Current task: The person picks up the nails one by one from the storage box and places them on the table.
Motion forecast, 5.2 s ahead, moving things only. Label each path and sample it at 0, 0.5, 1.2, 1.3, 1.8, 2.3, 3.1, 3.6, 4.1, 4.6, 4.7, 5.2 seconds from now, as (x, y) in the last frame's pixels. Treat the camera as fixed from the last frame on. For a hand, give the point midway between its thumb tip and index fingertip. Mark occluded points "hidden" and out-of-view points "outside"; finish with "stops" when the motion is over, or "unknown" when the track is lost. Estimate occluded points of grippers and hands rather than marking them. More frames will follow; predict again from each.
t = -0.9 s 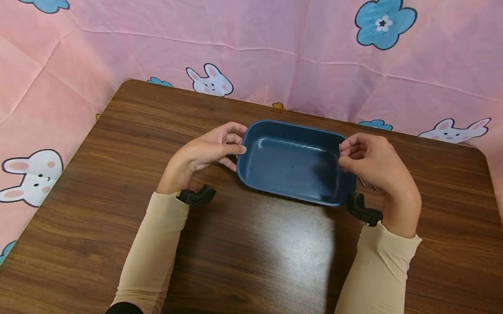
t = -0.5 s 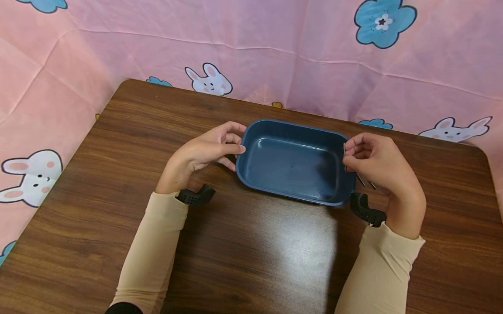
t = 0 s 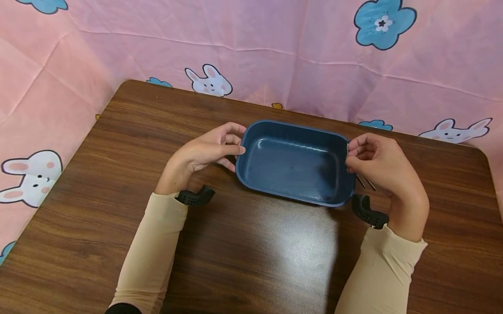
thin metal nail: (348, 154) (353, 154) (363, 159) (363, 160) (364, 161) (363, 162) (367, 163) (375, 167) (375, 167) (377, 170) (379, 170) (382, 171)
right hand: (339, 155) (344, 155) (355, 160) (355, 160) (356, 160) (355, 162) (358, 163) (368, 166) (367, 166) (370, 169) stops

